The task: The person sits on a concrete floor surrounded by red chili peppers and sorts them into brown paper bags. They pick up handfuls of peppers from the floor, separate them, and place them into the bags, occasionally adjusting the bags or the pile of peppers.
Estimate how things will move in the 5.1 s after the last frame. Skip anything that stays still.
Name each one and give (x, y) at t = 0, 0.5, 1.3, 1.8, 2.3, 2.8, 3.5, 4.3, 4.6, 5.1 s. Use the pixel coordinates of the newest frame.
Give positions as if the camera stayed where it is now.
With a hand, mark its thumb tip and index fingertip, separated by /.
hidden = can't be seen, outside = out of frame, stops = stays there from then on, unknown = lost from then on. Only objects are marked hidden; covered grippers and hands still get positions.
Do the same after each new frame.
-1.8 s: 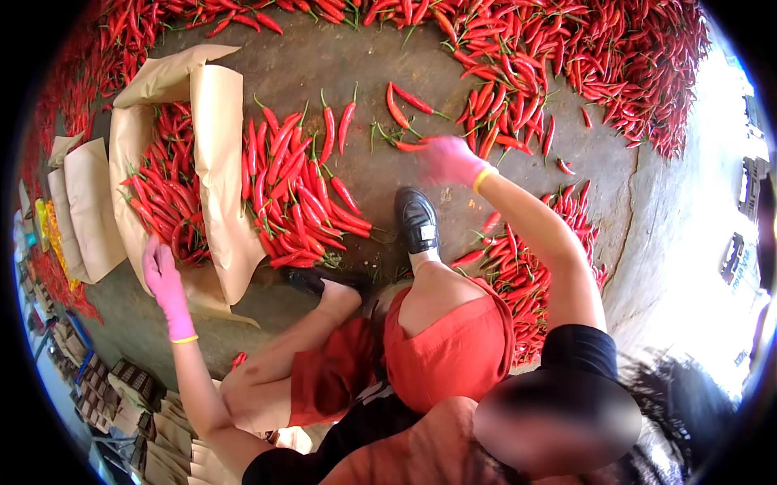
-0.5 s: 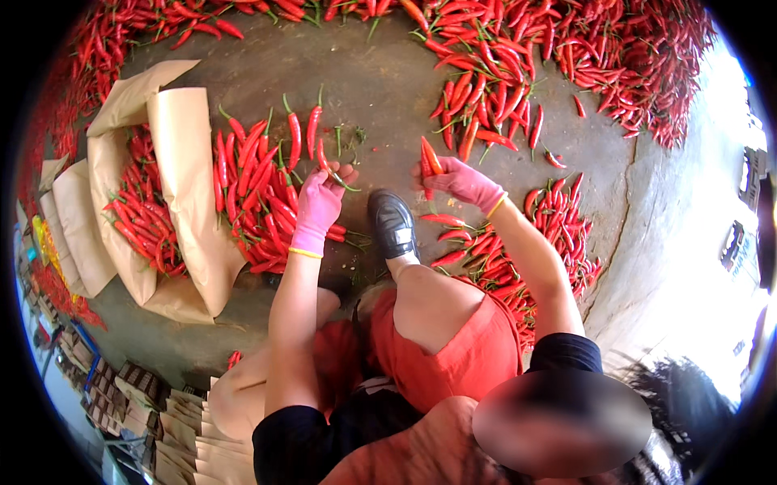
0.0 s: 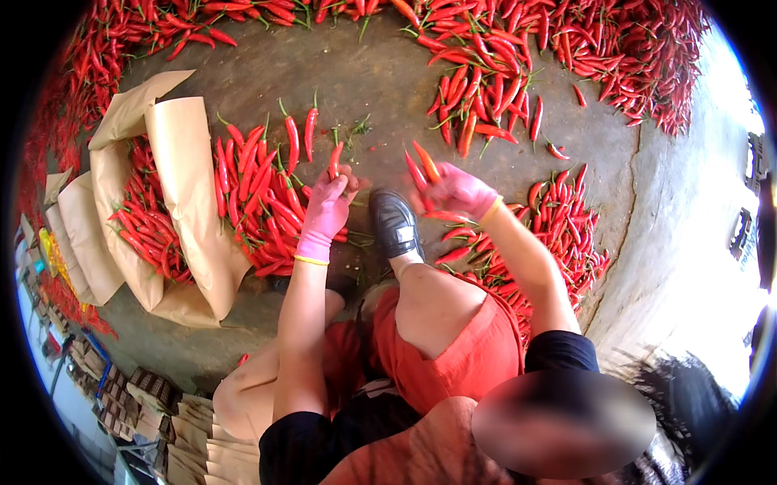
small red chili pepper: (335, 160) (338, 147) (356, 143) (318, 149) (323, 149) (319, 146) hidden hidden hidden hidden
pair of red chili peppers: (421, 167) (447, 116) (405, 143) (326, 74) (381, 79) (411, 156) (406, 90) hidden hidden hidden
long orange-red chili pepper: hidden hidden hidden (358, 158) (358, 158) (384, 205) (293, 179) (259, 149) (255, 156) (255, 156)
red chili pepper with green stem: (310, 133) (316, 130) (344, 166) (335, 159) (339, 161) hidden hidden hidden hidden hidden
handful of red chili peppers: hidden hidden hidden hidden hidden hidden hidden (368, 125) (429, 91) (138, 231)
left hand: (341, 176)/(345, 171) (332, 159)/(325, 140) (340, 148)/(350, 134) (309, 160)/(307, 144) (344, 166)/(333, 163) (387, 211)/(388, 204) (299, 193)/(295, 185) (302, 171)/(307, 146) (337, 163)/(345, 139) (146, 265)/(144, 246)
right hand: (424, 201)/(408, 189) (449, 134)/(452, 104) (416, 156)/(412, 142) (346, 89)/(341, 74) (373, 105)/(376, 98) (416, 175)/(404, 162) (404, 112)/(405, 90) (382, 115)/(376, 107) (415, 99)/(418, 88) (230, 166)/(229, 121)

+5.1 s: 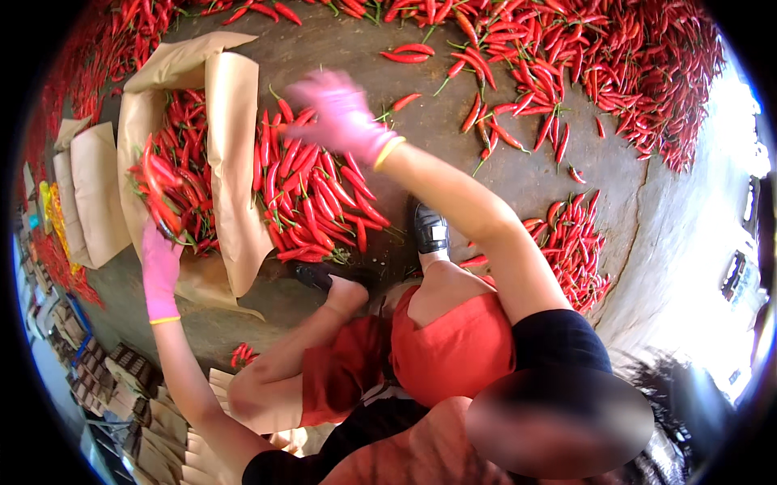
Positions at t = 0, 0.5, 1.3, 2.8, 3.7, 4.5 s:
handful of red chili peppers: hidden hidden (462, 106) (447, 133) (407, 140) (482, 131)
small bunch of red chili peppers: hidden hidden (513, 147) (504, 119) (495, 171) (518, 115)
left hand: (162, 225)/(163, 206) (192, 186)/(182, 161) (458, 131)/(459, 123) (446, 100)/(443, 93) (390, 147)/(402, 121) (453, 133)/(467, 112)
right hand: (287, 134)/(293, 90) (494, 241)/(488, 218) (508, 170)/(513, 158) (490, 133)/(495, 126) (506, 175)/(503, 164) (535, 122)/(536, 103)

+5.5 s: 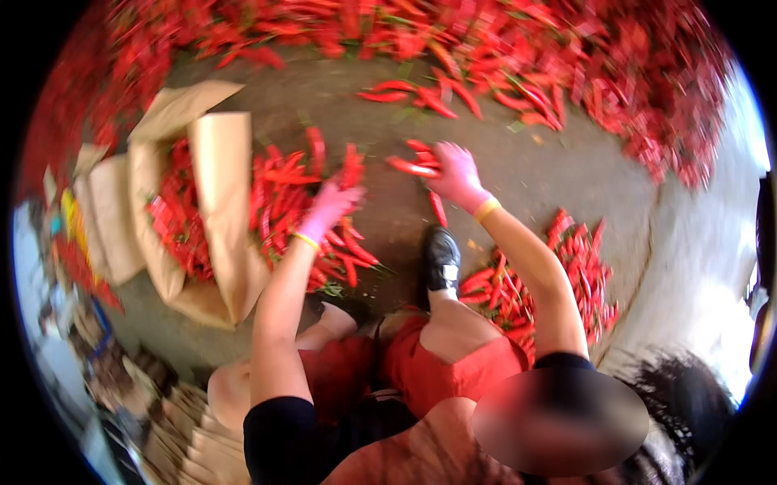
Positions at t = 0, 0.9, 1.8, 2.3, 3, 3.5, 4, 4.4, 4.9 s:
handful of red chili peppers: (351, 170) (183, 206) hidden hidden hidden hidden hidden hidden hidden
small bunch of red chili peppers: hidden hidden (486, 153) (477, 166) (473, 147) (461, 154) (460, 182) (481, 178) (360, 212)
bunch of orange-red chili peppers: hidden hidden hidden hidden (479, 172) (479, 172) (459, 193) (444, 221) (349, 215)
left hand: (364, 190)/(359, 171) (211, 242)/(201, 218) (376, 184)/(376, 168) (406, 134)/(403, 107) (388, 139)/(390, 132) (402, 137)/(412, 130) (440, 203)/(435, 182) (425, 221)/(431, 209) (365, 220)/(366, 198)
right hand: (429, 174)/(431, 157) (478, 227)/(467, 215) (480, 161)/(480, 154) (475, 171)/(475, 164) (482, 155)/(480, 135) (468, 162)/(473, 145) (471, 187)/(469, 170) (484, 184)/(483, 168) (364, 238)/(362, 215)

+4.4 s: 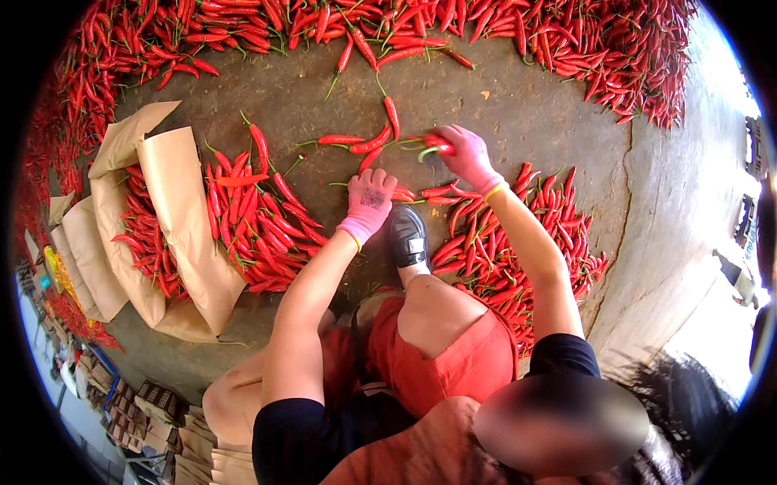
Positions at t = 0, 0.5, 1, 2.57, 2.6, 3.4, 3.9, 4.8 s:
small bunch of red chili peppers: (438, 144) (322, 201) (139, 232) hidden hidden hidden hidden hidden
bunch of orange-red chili peppers: (401, 194) (296, 205) (133, 241) hidden hidden hidden hidden hidden
handful of red chili peppers: hidden hidden hidden hidden hidden (325, 150) (275, 100) (309, 86)
left hand: (386, 198)/(389, 185) (316, 207)/(315, 185) (161, 251)/(145, 246) (358, 117)/(340, 86) (360, 132)/(340, 98) (327, 152)/(316, 142) (277, 114)/(270, 113) (300, 94)/(293, 81)
right hand: (438, 149)/(435, 133) (318, 226)/(313, 203) (345, 107)/(365, 78) (393, 64)/(385, 32) (402, 62)/(394, 29) (359, 111)/(347, 104) (338, 101)/(327, 87) (351, 86)/(355, 78)

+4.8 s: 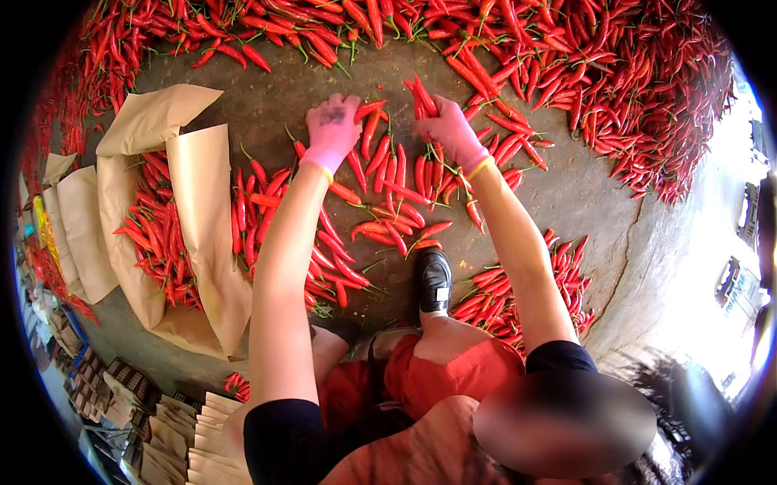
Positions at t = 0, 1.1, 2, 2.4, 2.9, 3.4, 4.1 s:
handful of red chili peppers: (367, 112) (341, 200) (285, 224) (388, 243) (315, 263) (161, 247) hidden
handful of red chili peppers: (421, 99) (375, 128) (446, 183) (442, 209) (363, 244) hidden hidden
left hand: (355, 117)/(352, 101) (326, 207)/(334, 181) (273, 239)/(278, 211) (377, 244)/(389, 229) (322, 273)/(318, 249) (188, 260)/(145, 255) (307, 266)/(313, 251)
right hand: (415, 126)/(418, 117) (393, 137)/(390, 124) (442, 198)/(445, 177) (450, 217)/(450, 191) (348, 286)/(335, 266) (389, 250)/(381, 233) (397, 240)/(388, 229)

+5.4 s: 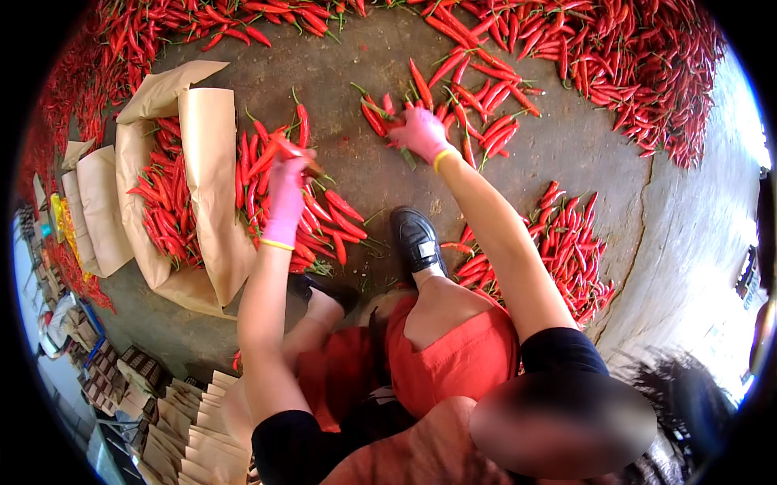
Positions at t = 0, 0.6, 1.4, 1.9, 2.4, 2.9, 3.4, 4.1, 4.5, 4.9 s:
handful of red chili peppers: (293, 150) (333, 116) (397, 149) (332, 122) (399, 142) (378, 146) (460, 213) (435, 141) (387, 170) (455, 104)
left hand: (305, 159)/(307, 153) (351, 131)/(344, 123) (388, 156)/(396, 135) (327, 137)/(328, 120) (389, 129)/(388, 129) (387, 159)/(384, 135) (442, 217)/(444, 206) (411, 140)/(418, 126) (376, 173)/(385, 154) (444, 108)/(449, 89)
right hand: (391, 135)/(401, 128) (398, 136)/(409, 134) (416, 107)/(423, 101) (438, 126)/(432, 110) (410, 185)/(406, 180) (466, 198)/(467, 183) (487, 142)/(491, 134) (474, 148)/(477, 137) (450, 120)/(454, 94) (419, 174)/(411, 160)

